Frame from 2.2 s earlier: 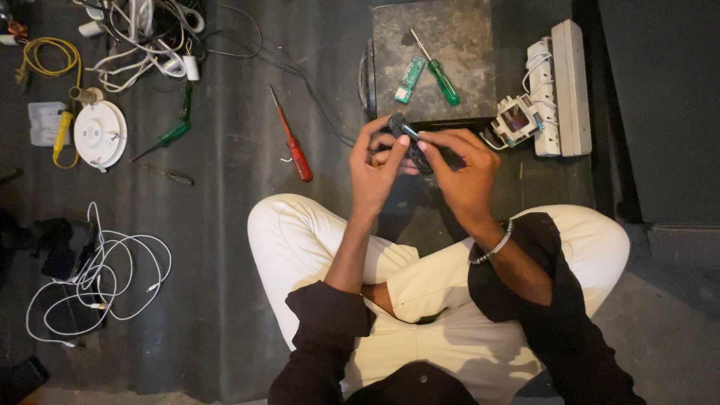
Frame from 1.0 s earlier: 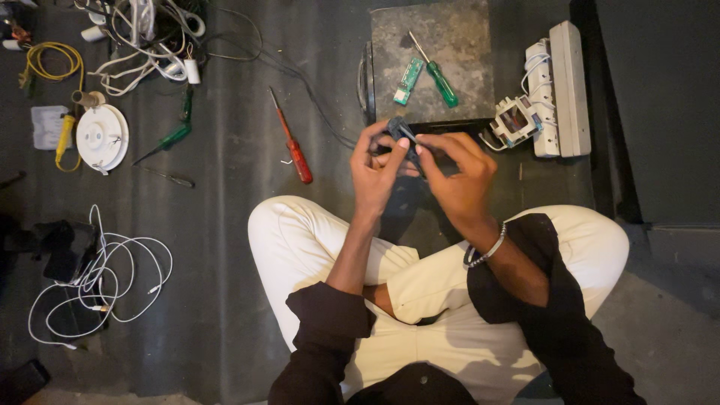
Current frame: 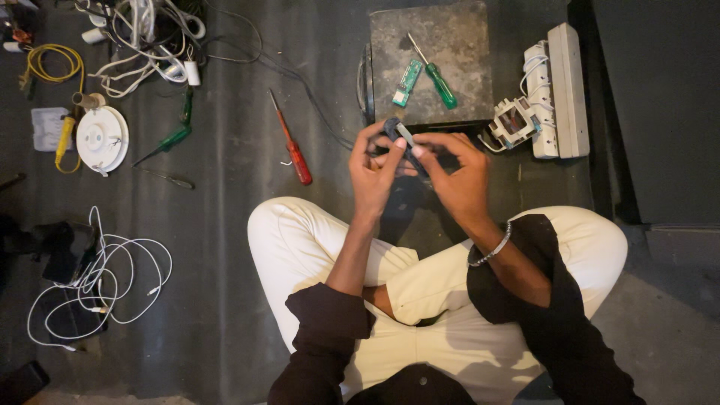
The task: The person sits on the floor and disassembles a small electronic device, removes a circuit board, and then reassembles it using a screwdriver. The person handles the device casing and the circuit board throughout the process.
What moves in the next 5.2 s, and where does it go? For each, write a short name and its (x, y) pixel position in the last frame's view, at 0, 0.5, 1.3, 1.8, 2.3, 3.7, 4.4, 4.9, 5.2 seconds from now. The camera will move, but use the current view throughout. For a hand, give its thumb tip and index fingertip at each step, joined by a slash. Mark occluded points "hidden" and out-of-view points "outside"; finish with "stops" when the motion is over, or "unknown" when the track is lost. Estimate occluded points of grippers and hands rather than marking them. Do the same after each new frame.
right hand: (419, 152)/(420, 137) (431, 141)/(434, 131) (426, 148)/(434, 135) (425, 157)/(424, 147) (426, 155)/(420, 143) (425, 168)/(416, 148) (432, 171)/(418, 154) stops

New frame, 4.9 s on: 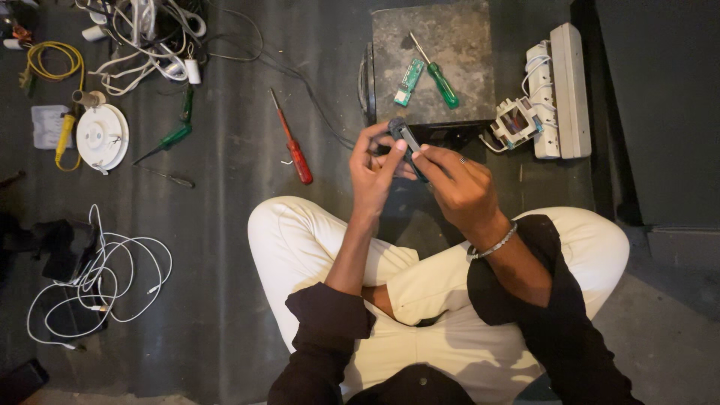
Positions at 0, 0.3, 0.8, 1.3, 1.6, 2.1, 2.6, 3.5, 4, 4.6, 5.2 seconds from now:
right hand: (431, 171)/(418, 155) (430, 171)/(418, 155) (427, 172)/(417, 157) (430, 169)/(413, 151) (430, 170)/(413, 149) (429, 168)/(415, 150) (424, 166)/(417, 150) (431, 168)/(414, 153) (431, 172)/(412, 154) (419, 165)/(410, 151) (418, 158)/(414, 146)

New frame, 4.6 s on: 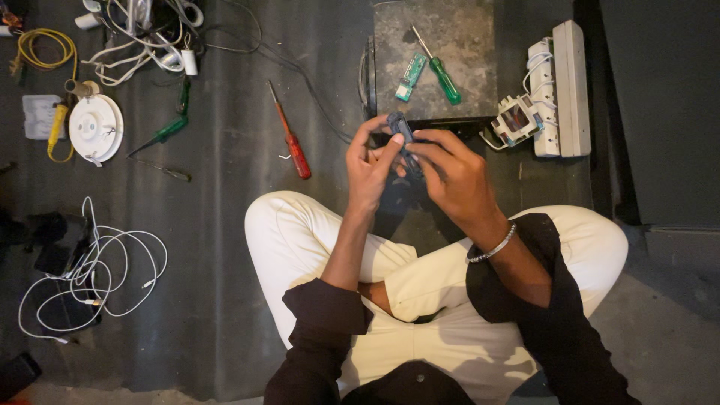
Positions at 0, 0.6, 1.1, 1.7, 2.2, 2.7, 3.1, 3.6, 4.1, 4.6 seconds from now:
right hand: (421, 159)/(412, 145) (420, 152)/(415, 140) (420, 150)/(415, 134) (423, 153)/(415, 136) (422, 155)/(414, 138) (422, 150)/(423, 133) (423, 156)/(419, 140) stops

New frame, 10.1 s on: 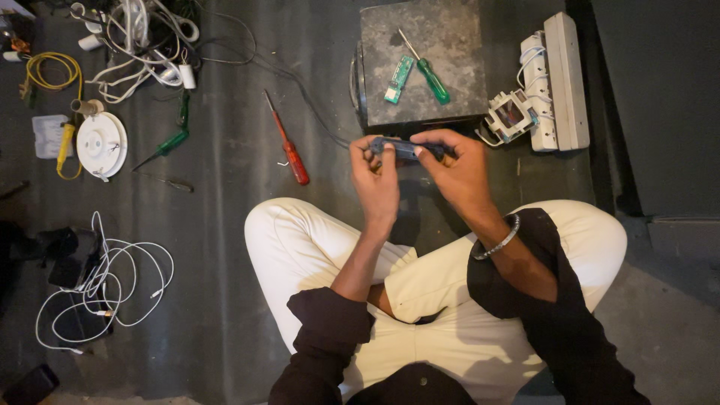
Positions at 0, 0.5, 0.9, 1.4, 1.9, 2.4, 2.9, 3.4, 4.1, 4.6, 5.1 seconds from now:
left hand: (388, 145)/(381, 141) (387, 146)/(382, 141) (392, 146)/(384, 133) (387, 143)/(382, 130) (390, 144)/(384, 131) (389, 144)/(383, 130) (388, 143)/(382, 128) (391, 144)/(385, 128) (390, 145)/(390, 130) (393, 146)/(391, 128) (393, 154)/(385, 119)

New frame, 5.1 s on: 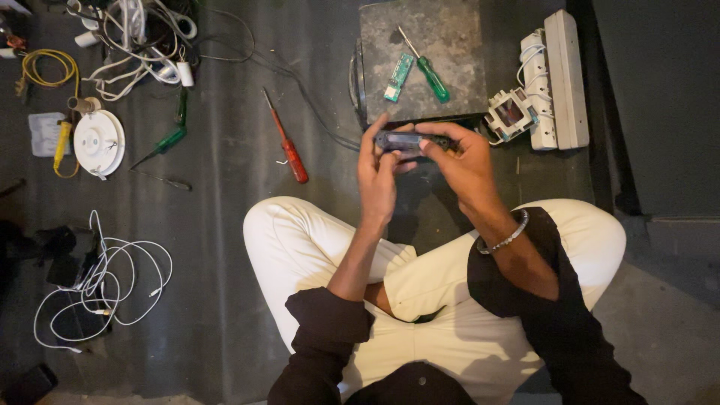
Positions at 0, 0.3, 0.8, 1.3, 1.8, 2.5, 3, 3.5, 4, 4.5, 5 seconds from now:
dark plastic device casing: (412, 142) (410, 134) (386, 138) stops
small green circuit board: (398, 78) (398, 78) (398, 78) (395, 93) (417, 80) (421, 121) (418, 123) (413, 126) (427, 118) (426, 122) (418, 119)
left hand: (392, 151)/(384, 115) (392, 138)/(379, 106) (381, 146)/(369, 124) (372, 147)/(361, 126) (376, 149)/(365, 128) stops
right hand: (421, 145)/(419, 128) (418, 146)/(416, 121) (417, 142)/(412, 124) (409, 84)/(384, 77) (421, 93)/(430, 52) (431, 129)/(431, 106) (437, 132)/(433, 108) (429, 138)/(430, 121) (450, 108)/(439, 106) (455, 105)/(448, 113) (437, 124)/(440, 104)

